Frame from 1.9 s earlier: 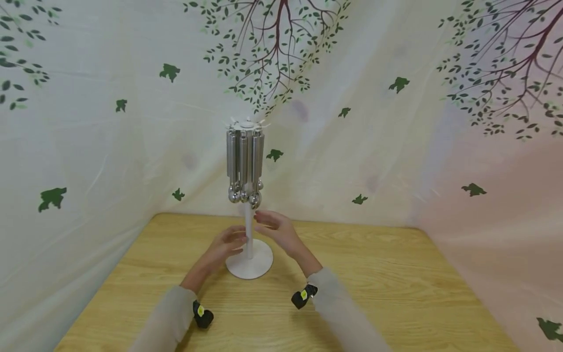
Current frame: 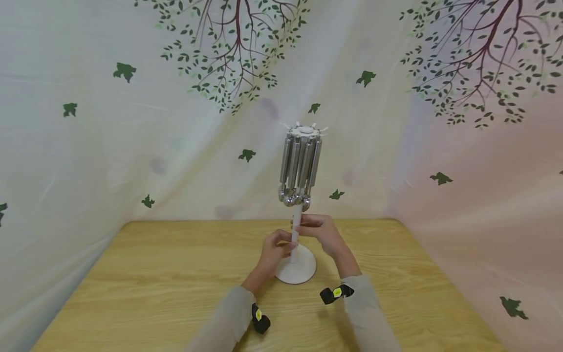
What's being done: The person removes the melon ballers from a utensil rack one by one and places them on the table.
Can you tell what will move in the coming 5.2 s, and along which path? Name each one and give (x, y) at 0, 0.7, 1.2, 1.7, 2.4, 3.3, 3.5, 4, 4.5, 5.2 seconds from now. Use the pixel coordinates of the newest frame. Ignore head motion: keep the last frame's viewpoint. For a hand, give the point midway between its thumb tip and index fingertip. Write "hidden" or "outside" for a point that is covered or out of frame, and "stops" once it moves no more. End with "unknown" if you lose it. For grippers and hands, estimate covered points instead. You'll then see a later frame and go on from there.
steel melon baller with round scoop: hidden hidden hidden (302, 174) (302, 174) (301, 176) (303, 170) (282, 178) (258, 225) (253, 248)
left hand: (295, 241) (301, 241) (298, 238) (283, 185) (299, 172) (301, 170) (302, 167) (283, 175) (259, 218) (254, 239)

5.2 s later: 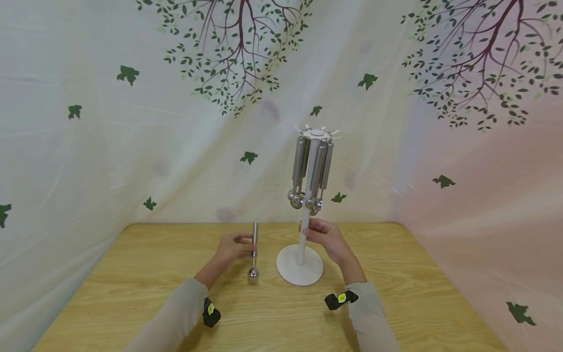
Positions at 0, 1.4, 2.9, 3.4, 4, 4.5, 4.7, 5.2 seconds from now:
left hand: (256, 241) (258, 250) (274, 205) (289, 174) (296, 172) (300, 172) (301, 170) (297, 166)

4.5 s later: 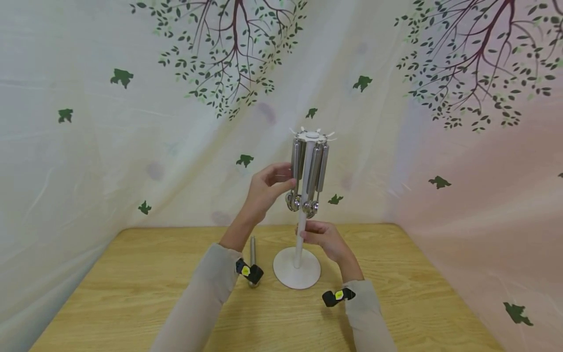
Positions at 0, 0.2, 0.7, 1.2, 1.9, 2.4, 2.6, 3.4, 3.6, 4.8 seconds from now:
steel melon baller with oval scoop: (296, 176) (296, 176) (292, 169) (273, 181) (242, 232) (236, 254) (237, 256) (238, 262) stops
left hand: (295, 173) (295, 172) (291, 167) (274, 178) (244, 227) (240, 246) (240, 249) (240, 256) (241, 255) (243, 247)

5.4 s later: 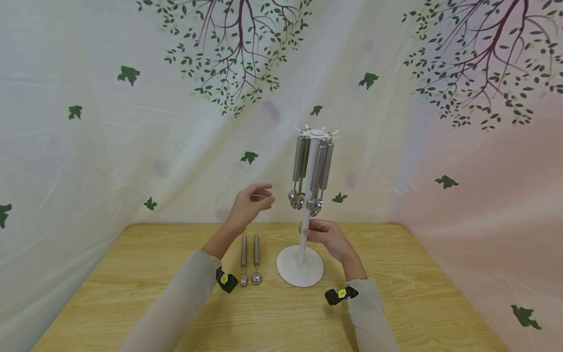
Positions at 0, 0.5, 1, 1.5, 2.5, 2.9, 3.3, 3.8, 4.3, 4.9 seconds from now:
steel melon baller with round scoop: (296, 170) (296, 170) (298, 170) (298, 170) (287, 164) (275, 186) (258, 211) (238, 237) (232, 251) (233, 256)
left hand: (273, 192) (292, 167) (298, 168) (298, 169) (286, 164) (275, 185) (259, 209) (240, 234) (236, 246) (235, 252)

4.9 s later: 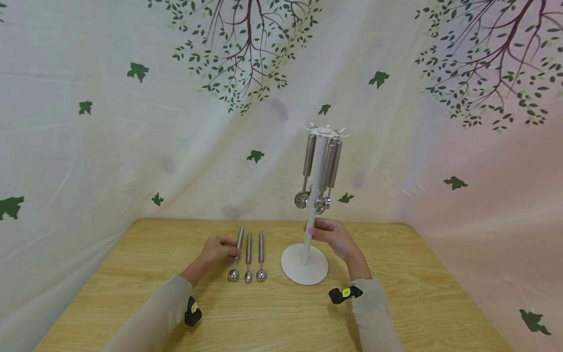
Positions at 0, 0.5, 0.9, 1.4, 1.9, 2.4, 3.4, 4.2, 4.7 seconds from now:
left hand: (240, 249) (239, 252) (240, 252) (240, 250) (240, 250) (247, 227) (320, 177) (329, 180) (328, 180)

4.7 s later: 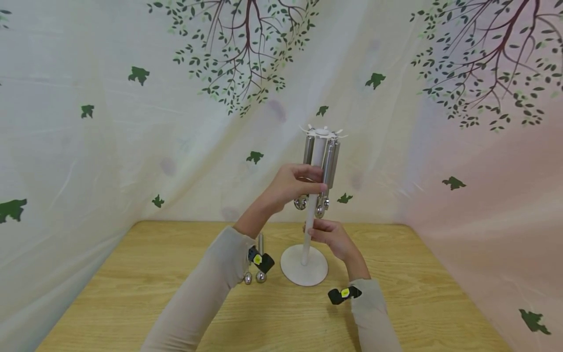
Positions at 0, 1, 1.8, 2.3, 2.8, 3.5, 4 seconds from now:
steel melon baller with oval scoop: (325, 179) (301, 191) (248, 226) (231, 246) (227, 253) stops
left hand: (326, 181) (301, 194) (250, 228) (234, 243) (231, 249) (230, 252) (230, 254)

